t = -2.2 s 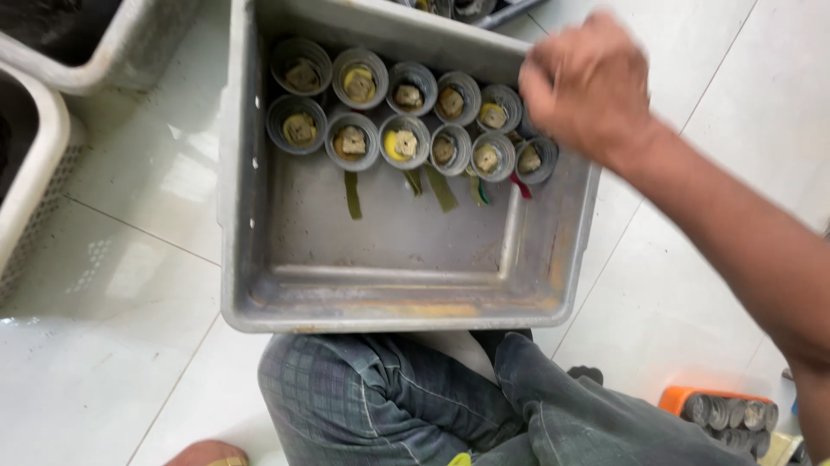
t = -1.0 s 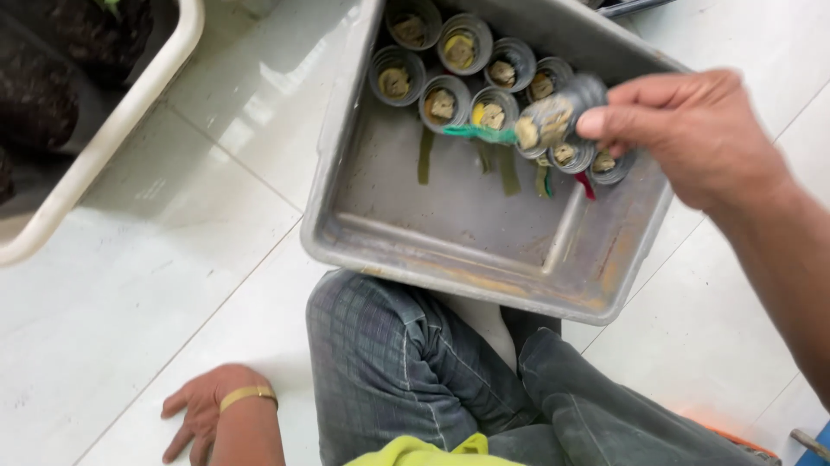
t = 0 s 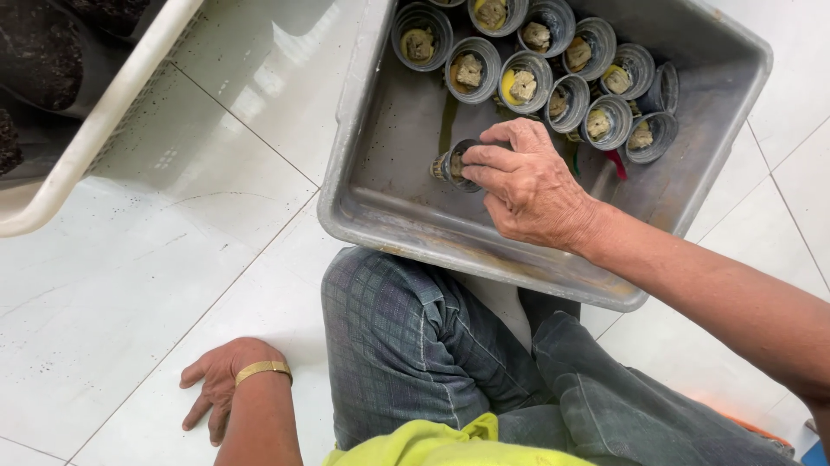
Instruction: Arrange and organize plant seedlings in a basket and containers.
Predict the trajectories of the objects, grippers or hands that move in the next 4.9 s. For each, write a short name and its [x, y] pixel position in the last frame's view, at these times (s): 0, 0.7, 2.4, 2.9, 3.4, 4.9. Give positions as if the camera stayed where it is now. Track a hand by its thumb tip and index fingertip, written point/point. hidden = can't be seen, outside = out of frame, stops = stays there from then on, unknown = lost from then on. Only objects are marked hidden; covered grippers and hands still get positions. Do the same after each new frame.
small plastic cup with green wick: [462, 166] [421, 132] outside stops
right hand: [483, 152]/[490, 138] [443, 149]/[445, 130] outside unknown

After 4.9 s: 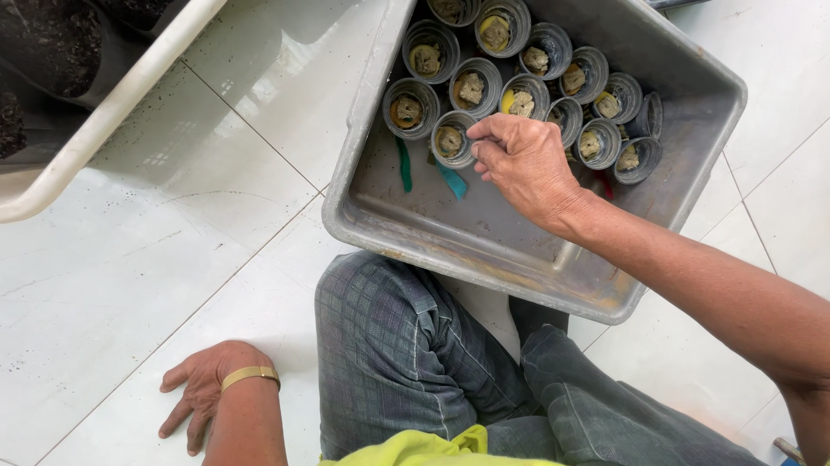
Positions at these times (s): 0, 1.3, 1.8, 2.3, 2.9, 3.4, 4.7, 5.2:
small plastic cup with teal wick: [454, 140] [465, 76] stops
small plastic cup with teal wick: hidden hidden hidden [613, 1] [499, 150] [512, 136] [466, 149] [466, 149]
right hand: [466, 135]/[466, 120] [466, 148]/[473, 126] outside [652, 24]/[641, 16] [539, 146]/[533, 127] [527, 169]/[517, 146] [508, 116]/[507, 109] unknown

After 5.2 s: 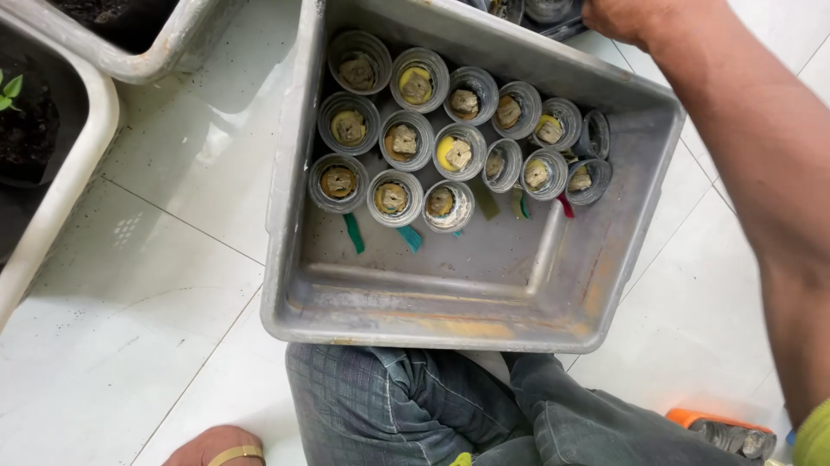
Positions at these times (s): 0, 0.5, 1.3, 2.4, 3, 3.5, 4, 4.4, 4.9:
small plastic cup with lime-yellow wick: hidden [591, 170] [531, 265] [505, 275] stops
small plastic cup with turquoise wick: hidden hidden hidden hidden hidden [538, 308] [544, 326] [536, 304] [540, 287]

